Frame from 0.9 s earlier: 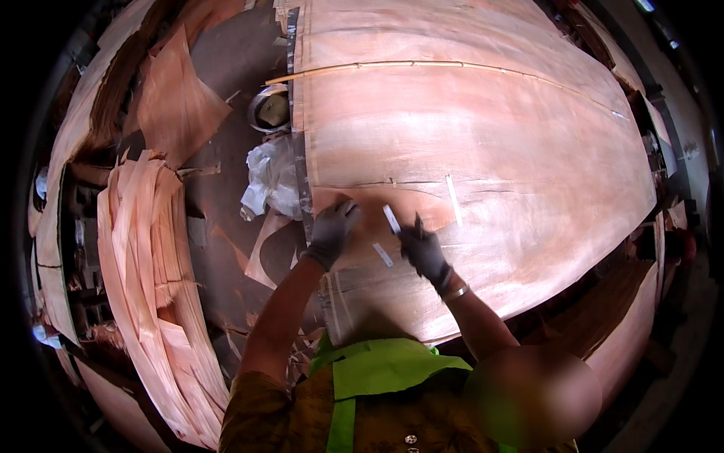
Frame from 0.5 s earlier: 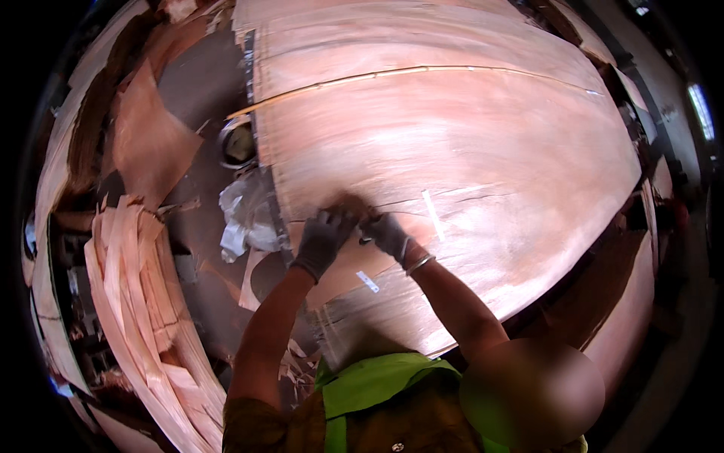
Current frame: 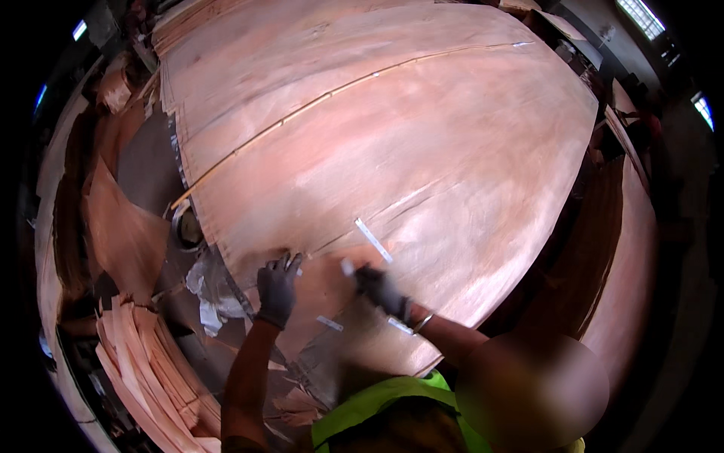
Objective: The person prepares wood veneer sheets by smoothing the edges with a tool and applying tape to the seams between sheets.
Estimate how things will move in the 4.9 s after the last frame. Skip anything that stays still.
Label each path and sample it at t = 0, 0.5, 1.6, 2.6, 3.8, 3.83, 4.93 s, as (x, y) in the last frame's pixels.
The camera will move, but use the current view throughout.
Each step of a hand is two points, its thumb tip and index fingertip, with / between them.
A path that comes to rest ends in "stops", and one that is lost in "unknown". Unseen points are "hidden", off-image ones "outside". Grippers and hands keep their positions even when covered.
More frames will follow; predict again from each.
small dark knife: (373, 235) (418, 197) outside hidden hidden hidden (422, 407)
short white tape strip: (347, 267) hidden (408, 206) stops
long white tape strip: hidden hidden hidden (602, 336) (287, 319) (282, 319) (306, 352)
left hand: (294, 276)/(302, 255) (387, 219)/(399, 197) (326, 142)/(328, 117) (479, 121)/(472, 116) (263, 263)/(259, 261) (259, 264)/(257, 262) (303, 306)/(278, 284)
right hand: (358, 272)/(353, 274) (404, 209)/(406, 204) outside (463, 211)/(482, 163) (322, 358)/(332, 356) (320, 358)/(330, 355) (414, 410)/(422, 411)

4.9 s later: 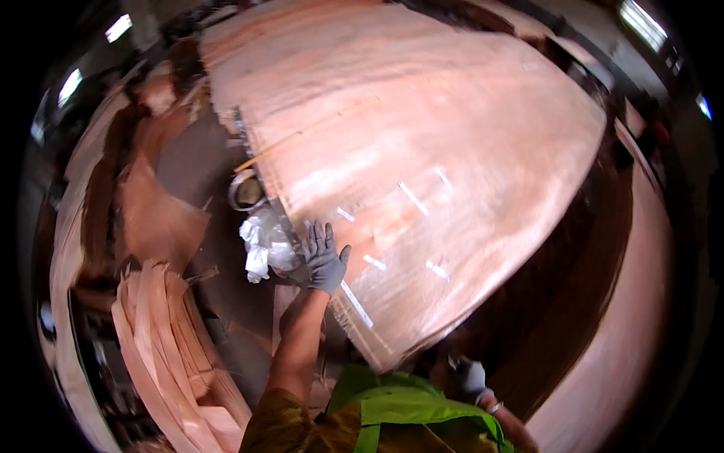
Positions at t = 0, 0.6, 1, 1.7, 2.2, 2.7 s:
large wood veneer sheet: (436, 181) (436, 181) (470, 167) (476, 150) (490, 131) (478, 128)
small dark knife: (454, 364) hidden hidden (567, 210) (563, 161) (562, 138)
long white tape strip: (348, 294) (332, 275) (332, 275) hidden hidden hidden
left hand: (350, 255)/(331, 232) (499, 289)/(493, 261) (502, 274)/(500, 263) (413, 181)/(405, 175) (484, 191)/(477, 176) (453, 201)/(446, 194)
right hand: (446, 365)/(453, 369) (524, 376)/(526, 377) (531, 363)/(531, 364) (563, 211)/(560, 216) (561, 144)/(557, 148) (560, 125)/(561, 128)

